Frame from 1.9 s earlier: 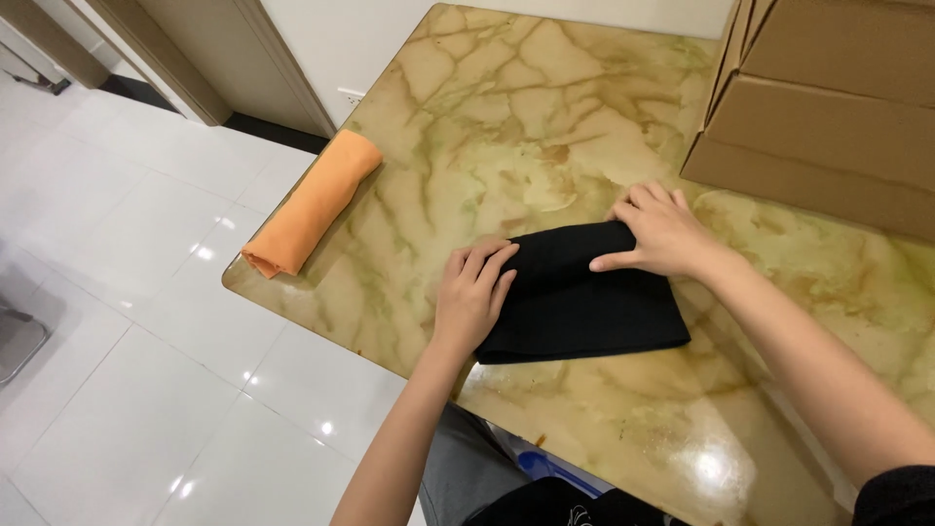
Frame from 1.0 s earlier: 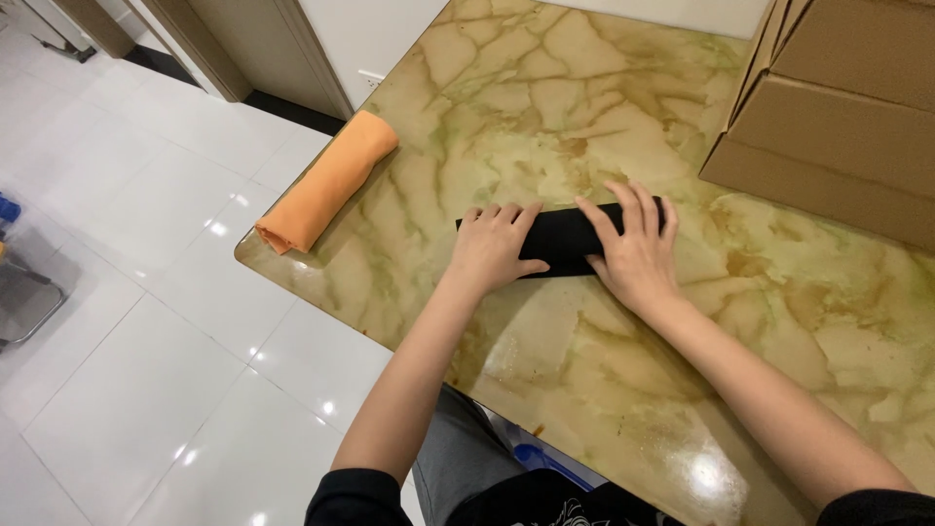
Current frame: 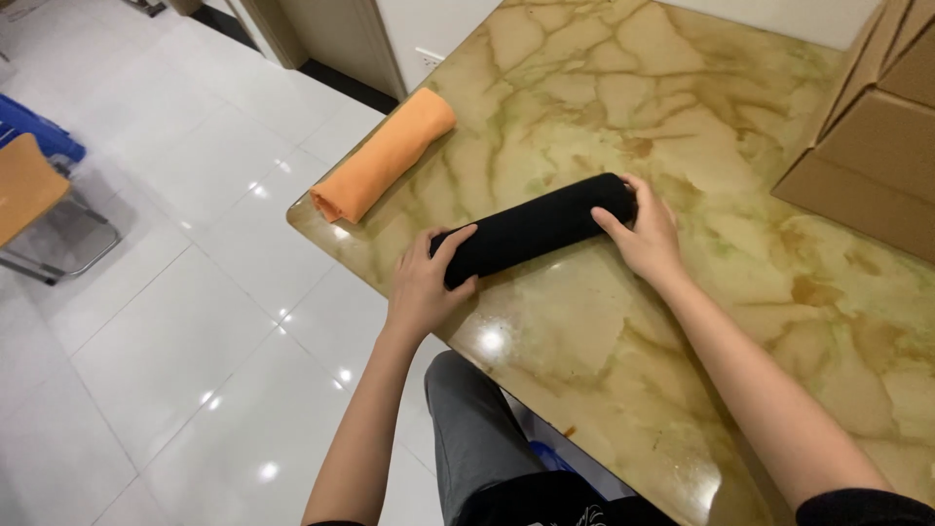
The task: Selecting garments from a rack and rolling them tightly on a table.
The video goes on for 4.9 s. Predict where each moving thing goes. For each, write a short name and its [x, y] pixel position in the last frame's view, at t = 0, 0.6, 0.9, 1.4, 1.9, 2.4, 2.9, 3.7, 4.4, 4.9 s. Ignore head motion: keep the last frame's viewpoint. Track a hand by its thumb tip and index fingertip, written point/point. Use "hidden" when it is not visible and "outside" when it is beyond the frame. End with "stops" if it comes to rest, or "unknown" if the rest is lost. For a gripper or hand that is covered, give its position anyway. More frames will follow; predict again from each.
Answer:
black garment: [533, 229] [424, 173] [424, 171] [424, 171] [424, 171] hidden hidden hidden hidden hidden
left hand: [471, 280]/[471, 226] [396, 243]/[377, 199] [404, 239]/[389, 187] [623, 276]/[614, 242] [631, 272]/[637, 243] outside unknown
right hand: [595, 209]/[622, 177] [522, 220]/[535, 197] [529, 232]/[540, 202] [638, 353]/[640, 317] outside outside unknown

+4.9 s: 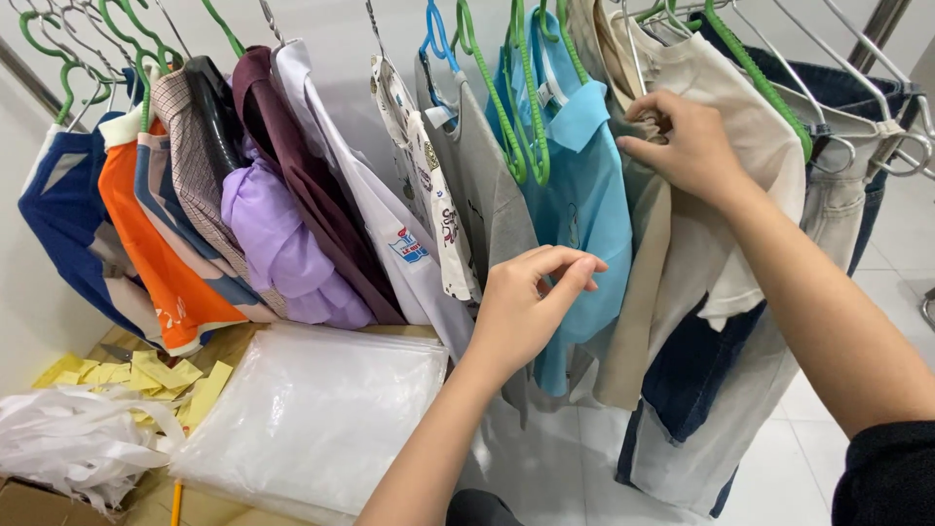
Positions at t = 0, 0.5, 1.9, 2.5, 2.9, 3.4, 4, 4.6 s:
beige long-sleeve printed shirt: [643, 219] [658, 220] [680, 234] [711, 327] [725, 363] [658, 390] [650, 423] [644, 435]
left hand: [589, 263]/[605, 276] [624, 262]/[639, 276] [605, 281]/[621, 298] [632, 343]/[591, 284] [627, 360]/[633, 360] [559, 345]/[552, 350] [583, 334]/[583, 345] [668, 368]/[664, 362]
right hand: [620, 143]/[629, 120] [673, 119]/[699, 132] [733, 138]/[718, 134] [780, 199]/[775, 179] [795, 219]/[760, 178] [760, 330]/[819, 347] [759, 350]/[755, 355] [683, 370]/[662, 391]

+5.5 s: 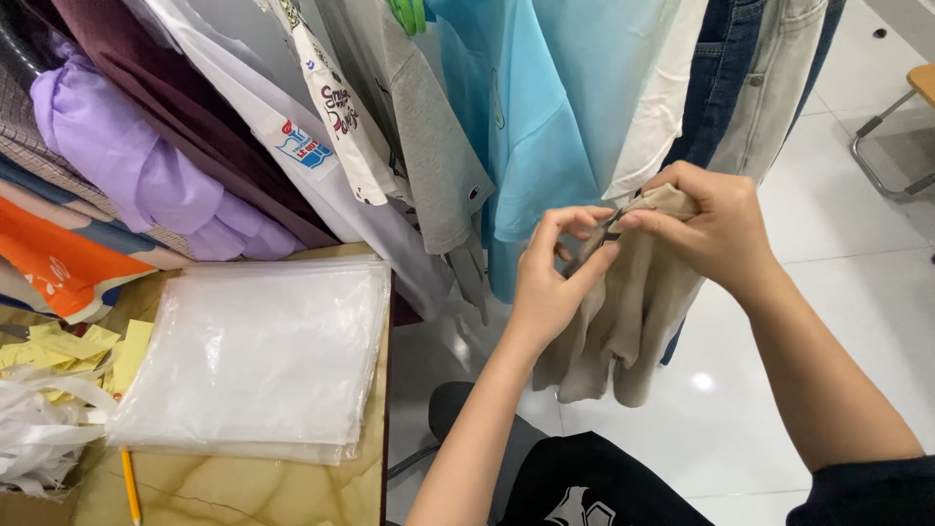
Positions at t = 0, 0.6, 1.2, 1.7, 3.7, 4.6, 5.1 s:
beige long-sleeve printed shirt: [625, 300] [630, 249] [592, 251] [484, 240] hidden outside outside
left hand: [611, 247]/[594, 232] [592, 268]/[549, 220] [572, 301]/[577, 280] [497, 335]/[475, 298] unknown
right hand: [624, 219]/[649, 205] [609, 150]/[662, 145] [560, 159]/[598, 139] [408, 129]/[444, 131] unknown

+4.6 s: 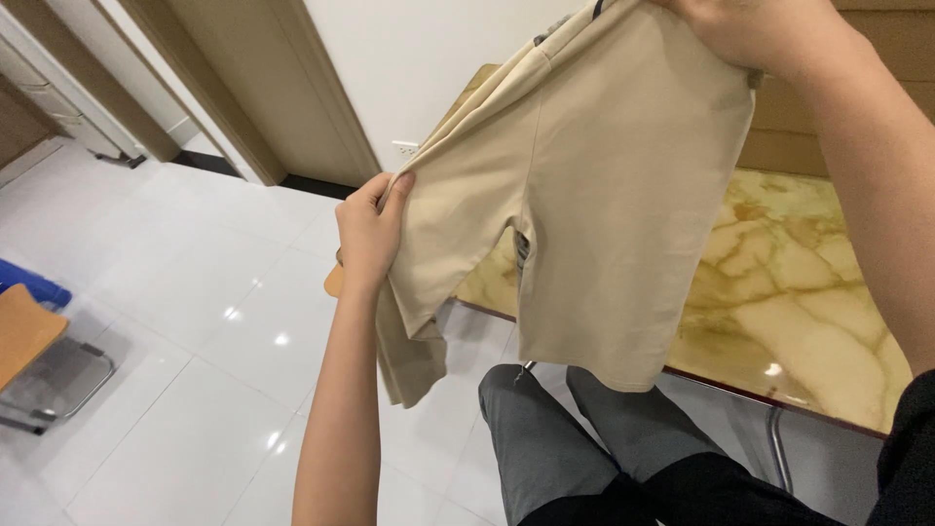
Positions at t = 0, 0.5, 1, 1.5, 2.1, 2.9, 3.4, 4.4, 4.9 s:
beige long-sleeve printed shirt: [584, 190] [630, 210] [611, 203] [608, 195] [592, 190] [558, 201] [554, 191] [637, 176] [654, 183]
left hand: [406, 182]/[410, 189] [504, 174]/[487, 197] [521, 197]/[511, 211] [482, 233]/[484, 246] [475, 333]/[460, 323] [479, 352]/[469, 352] [413, 336]/[405, 335] [627, 169]/[557, 174] [557, 183]/[573, 161]

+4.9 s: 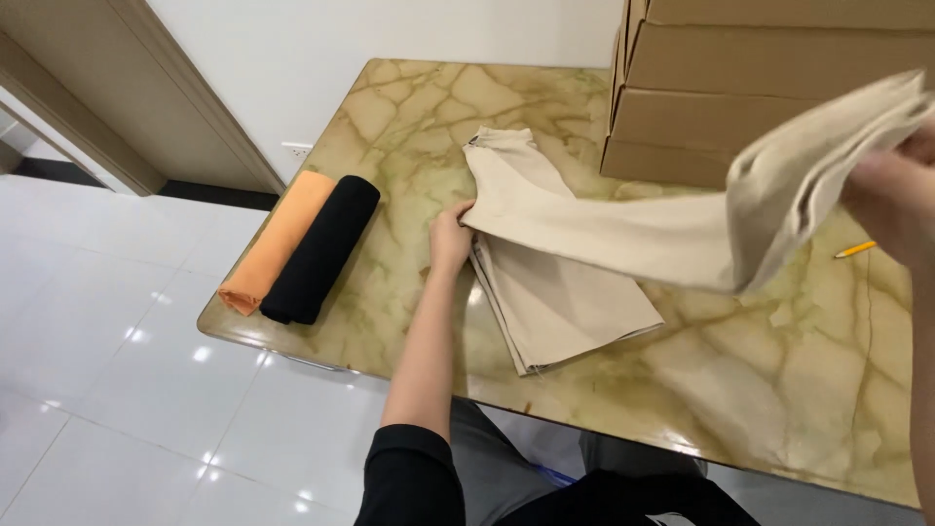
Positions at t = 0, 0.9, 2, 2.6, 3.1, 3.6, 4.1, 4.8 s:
beige long-sleeve printed shirt: [562, 248] [529, 285] [519, 278] [512, 277] [523, 283] [540, 306] [550, 318] [551, 332]
left hand: [461, 230]/[476, 202] [423, 273]/[448, 256] [430, 249]/[421, 237] [430, 248]/[435, 243] [456, 271]/[448, 253] [556, 404]/[579, 389] [581, 435]/[600, 394] [641, 439]/[660, 427]
right hand: [845, 161]/[831, 129] [650, 380]/[641, 382] [485, 147]/[486, 143] [440, 177]/[437, 167] [591, 313]/[564, 293] [687, 384]/[680, 401] [636, 368]/[632, 345] [702, 420]/[647, 380]

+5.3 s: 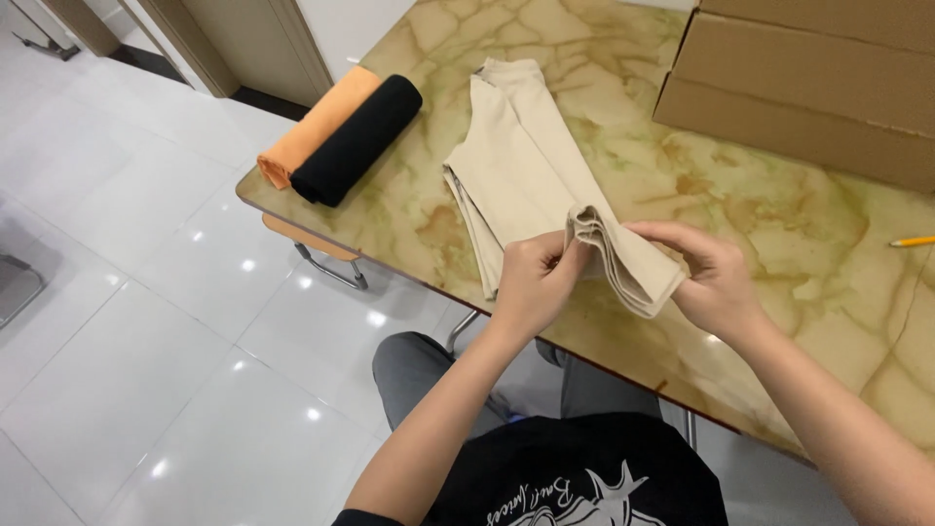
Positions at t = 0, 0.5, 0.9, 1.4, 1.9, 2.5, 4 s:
beige long-sleeve printed shirt: [529, 183] [548, 178] [540, 201] [546, 191] [528, 176] [528, 177] [542, 207]
left hand: [589, 237]/[571, 281] [473, 139]/[532, 174] [519, 176]/[522, 177] [512, 173]/[496, 166] [493, 180]/[482, 157] [493, 194]/[489, 175] [507, 82]/[501, 74]
right hand: [637, 265]/[633, 228] [590, 30]/[586, 37] [518, 75]/[522, 87] [539, 95]/[545, 78] [560, 179]/[563, 157] [564, 182]/[560, 158] [554, 82]/[565, 69]

